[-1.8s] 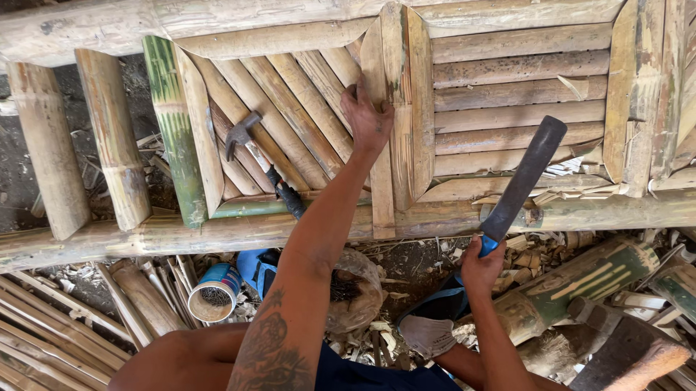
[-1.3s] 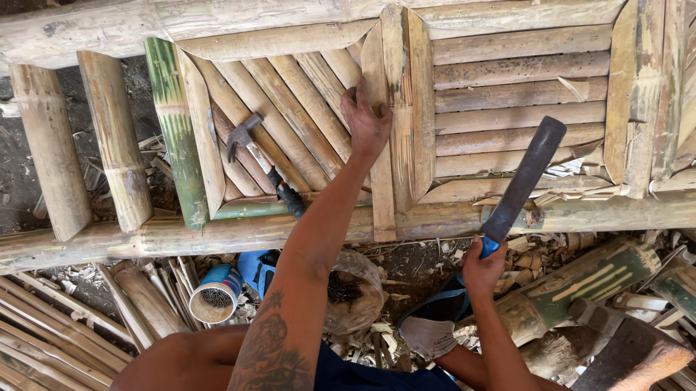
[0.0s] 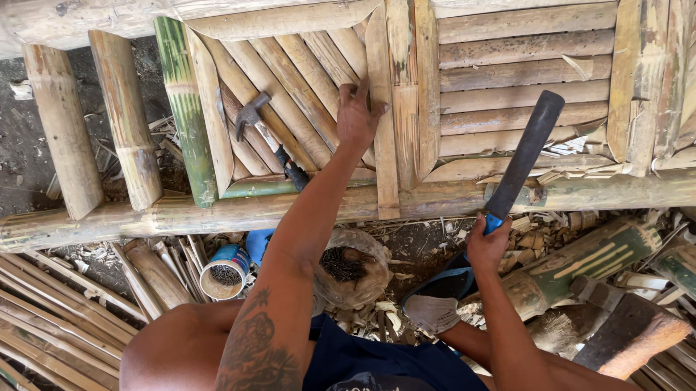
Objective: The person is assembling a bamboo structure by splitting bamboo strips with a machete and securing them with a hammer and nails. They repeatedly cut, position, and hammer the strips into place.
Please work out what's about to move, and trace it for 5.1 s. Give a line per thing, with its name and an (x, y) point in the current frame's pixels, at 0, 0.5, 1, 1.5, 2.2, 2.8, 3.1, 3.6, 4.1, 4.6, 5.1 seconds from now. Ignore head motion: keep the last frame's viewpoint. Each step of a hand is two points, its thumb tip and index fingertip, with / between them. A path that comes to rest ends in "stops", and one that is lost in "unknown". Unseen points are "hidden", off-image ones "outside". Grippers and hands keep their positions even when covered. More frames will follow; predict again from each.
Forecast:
machete with blue handle: (522, 161) (524, 162) (531, 165) (545, 162) (521, 162) (569, 137) (577, 127) (529, 163) (580, 169) (562, 164) (563, 167)
flat bamboo strip: (383, 109) (385, 112) (392, 109) (426, 186) (453, 198) (524, 197) (525, 197) (456, 242) (462, 264) (462, 262) (445, 259)
left hand: (383, 112)/(363, 84) (372, 184)/(404, 174) (376, 185)/(405, 173) (513, 202)/(518, 166) (451, 213)/(468, 184) (472, 245)/(478, 223) (478, 245)/(485, 222) (474, 229)/(464, 233) (488, 226)/(482, 248) (486, 225)/(482, 245) (475, 224)/(465, 236)
right hand: (480, 216)/(493, 217) (480, 214)/(495, 215) (486, 216)/(498, 219) (514, 232)/(531, 229) (510, 228)/(525, 227) (535, 217)/(557, 211) (550, 218)/(571, 210) (520, 224)/(537, 220) (526, 247)/(547, 243) (514, 245)/(532, 241) (516, 244)/(531, 241)

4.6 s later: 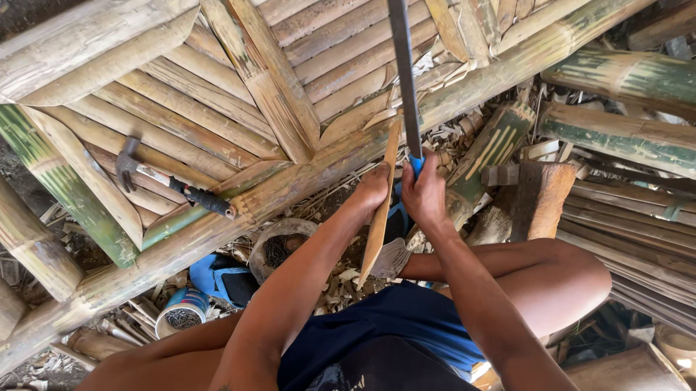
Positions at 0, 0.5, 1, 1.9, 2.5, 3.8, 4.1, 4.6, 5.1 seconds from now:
machete with blue handle: (407, 83) (409, 85) (420, 82) (400, 81) (380, 141) (401, 115) stops
flat bamboo strip: (382, 206) (367, 210) (356, 215) (340, 200) (297, 177) (241, 89) (242, 85) (242, 85) (236, 88)
left hand: (384, 164)/(391, 183) (374, 168)/(376, 183) (369, 169)/(367, 178) (356, 162)/(360, 169) (362, 176)/(344, 149) (249, 125)/(270, 115) (240, 127)/(268, 113) (255, 120)/(268, 98) (256, 113)/(225, 94)
right hand: (408, 169)/(420, 158) (409, 168)/(420, 159) (408, 163)/(421, 156) (404, 162)/(416, 152) (402, 176)/(416, 168) (397, 154)/(406, 164) stops

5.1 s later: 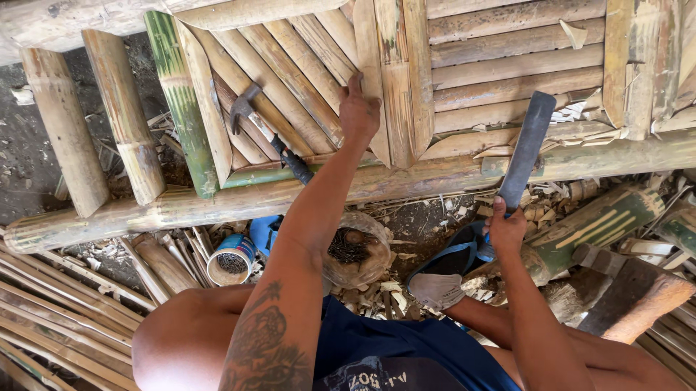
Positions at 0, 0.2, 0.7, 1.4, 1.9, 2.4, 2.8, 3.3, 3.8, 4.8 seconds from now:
machete with blue handle: (524, 157) (522, 155) (443, 105) (457, 102) (458, 100) (475, 106) (562, 181) (550, 159) (528, 144) (540, 137)
flat bamboo strip: (370, 70) (369, 69) (365, 66) (371, 69) (371, 67) (372, 74) (438, 240) (457, 245) (460, 245) (442, 237)
left hand: (376, 101)/(357, 71) (372, 101)/(356, 73) (372, 92)/(351, 65) (354, 114)/(390, 101) (362, 113)/(386, 102) (376, 106)/(391, 101) (482, 201)/(480, 196) (490, 192)/(487, 205) (490, 192)/(489, 205) (478, 189)/(472, 201)
right hand: (498, 195)/(496, 206) (492, 195)/(496, 206) (457, 153)/(465, 150) (458, 151)/(476, 150) (458, 150)/(475, 150) (471, 162)/(481, 161) (515, 225)/(536, 220) (515, 213)/(530, 207) (513, 206)/(519, 204) (518, 203)/(529, 203)

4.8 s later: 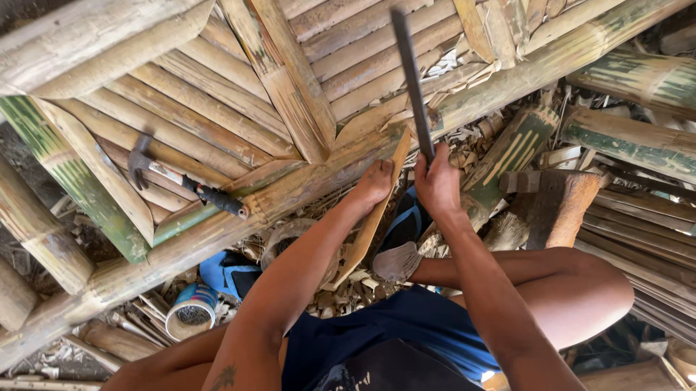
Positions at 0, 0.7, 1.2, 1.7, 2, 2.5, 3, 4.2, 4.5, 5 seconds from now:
machete with blue handle: (414, 92) (410, 116) (404, 104) (420, 104) (401, 134) (409, 114) (425, 112) (388, 83) (388, 70) (381, 63)
flat bamboo strip: (375, 213) (368, 213) (362, 211) (357, 183) (320, 171) (280, 147) (243, 81) (240, 74) (242, 77) (244, 83)
left hand: (387, 158)/(390, 170) (383, 160)/(386, 167) (378, 161)/(381, 167) (385, 176)/(373, 153) (380, 163)/(368, 141) (325, 158)/(332, 127) (261, 130)/(290, 120) (268, 108)/(239, 80) (272, 111)/(237, 77) (244, 70)/(213, 14)
right hand: (421, 157)/(431, 154) (420, 158)/(429, 154) (414, 154)/(424, 150) (424, 157)/(433, 153) (421, 174)/(440, 171) (421, 150)/(435, 149) (421, 149)/(432, 158) (381, 123)/(393, 118) (380, 113)/(395, 100) (378, 113)/(395, 95)

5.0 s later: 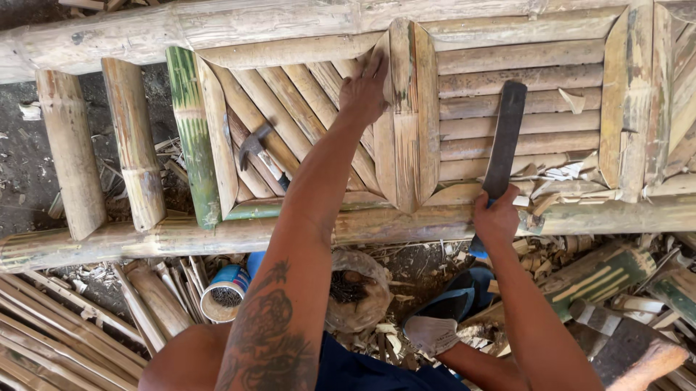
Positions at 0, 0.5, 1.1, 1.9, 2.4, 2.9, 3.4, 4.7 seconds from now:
machete with blue handle: (502, 149) (498, 144) (486, 144) stops
claw hammer: (272, 168) (272, 168) (272, 168) (351, 154) (434, 120) (395, 88) (381, 91) (394, 77)
small nail: hidden hidden hidden hidden (364, 93) (370, 73) (372, 72) hidden
left hand: (383, 106)/(385, 53) (388, 119)/(380, 53) (350, 207)/(350, 195) (357, 303)/(358, 301) (375, 89)/(374, 82) (374, 74)/(369, 72) (376, 73)/(371, 71) (382, 194)/(383, 153)
right hand: (484, 194)/(509, 186) (480, 187)/(502, 177) (452, 184)/(479, 165) (360, 193)/(369, 186) (440, 146)/(443, 133) (419, 123)/(400, 81) (393, 115)/(369, 74) (414, 119)/(399, 74)

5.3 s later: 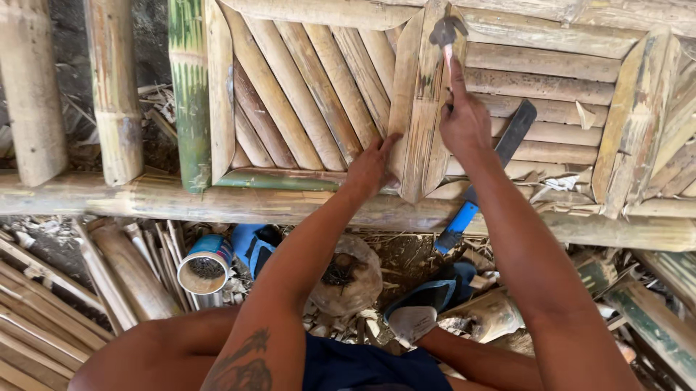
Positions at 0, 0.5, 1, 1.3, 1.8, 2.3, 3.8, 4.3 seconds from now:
claw hammer: (450, 61) (442, 180) (443, 190) (442, 192) (415, 180) (401, 166) (404, 171) (387, 209)
left hand: (394, 186)/(400, 135) (340, 272)/(348, 263) (367, 262)/(368, 258) (384, 164)/(380, 161) (391, 152)/(385, 145) (390, 152)/(384, 137) (394, 179)/(374, 128) (405, 178)/(373, 125)
right hand: (448, 109)/(458, 58) (438, 212)/(451, 170) (438, 216)/(451, 182) (441, 214)/(449, 181) (424, 207)/(418, 167) (416, 211)/(407, 164) (421, 216)/(409, 170) (414, 216)/(389, 185)

